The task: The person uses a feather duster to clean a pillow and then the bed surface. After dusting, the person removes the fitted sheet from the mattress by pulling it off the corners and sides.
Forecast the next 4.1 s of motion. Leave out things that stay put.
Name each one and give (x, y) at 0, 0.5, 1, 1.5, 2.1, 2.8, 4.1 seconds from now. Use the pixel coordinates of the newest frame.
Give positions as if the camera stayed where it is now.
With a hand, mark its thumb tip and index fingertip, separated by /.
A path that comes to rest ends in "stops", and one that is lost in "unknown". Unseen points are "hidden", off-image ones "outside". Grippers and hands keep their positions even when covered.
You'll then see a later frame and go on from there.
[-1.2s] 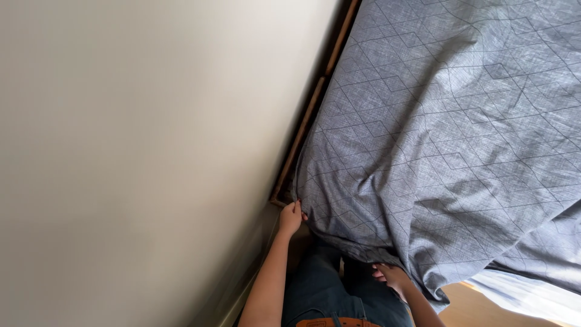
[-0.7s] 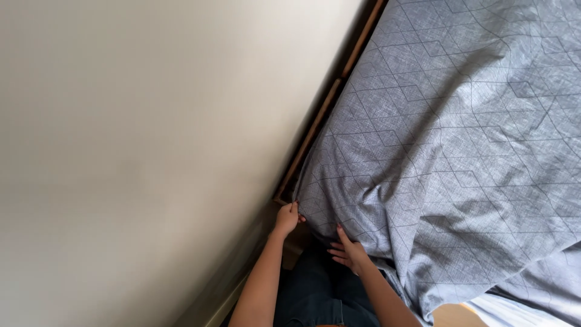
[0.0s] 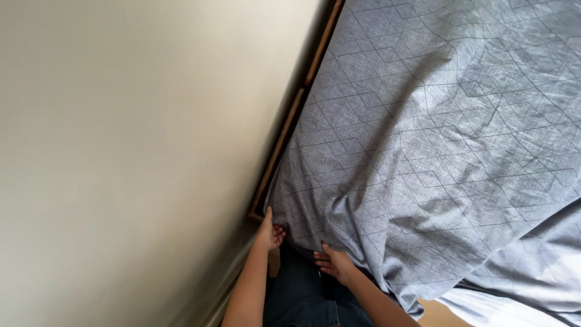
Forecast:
gray diamond-patterned fitted sheet: (431, 150) (416, 160) (415, 168) (434, 179) (448, 168) (471, 185) (491, 229)
left hand: (268, 206)/(279, 225) (275, 209)/(276, 224) (274, 215)/(271, 236) (296, 173)/(288, 202) (312, 222)/(323, 231) (267, 182)/(274, 185) outside
right hand: (322, 244)/(315, 253) (311, 229)/(303, 241) (298, 251)/(300, 279) (359, 250)/(353, 282) (321, 254)/(325, 276) (433, 284)/(412, 281) outside

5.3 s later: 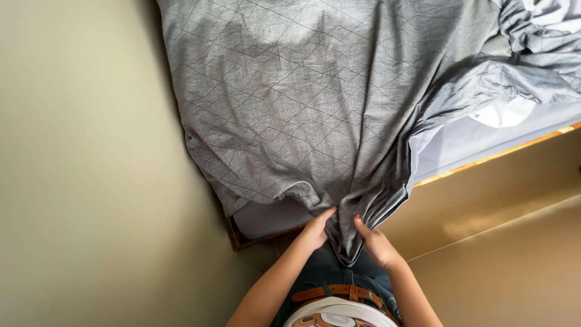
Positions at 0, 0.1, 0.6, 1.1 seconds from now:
gray diamond-patterned fitted sheet: (331, 104) (347, 103) (521, 64) outside
left hand: (332, 210)/(338, 211) (344, 211)/(345, 213) (527, 186)/(484, 187) outside
right hand: (356, 221)/(350, 227) (394, 214)/(379, 216) outside outside

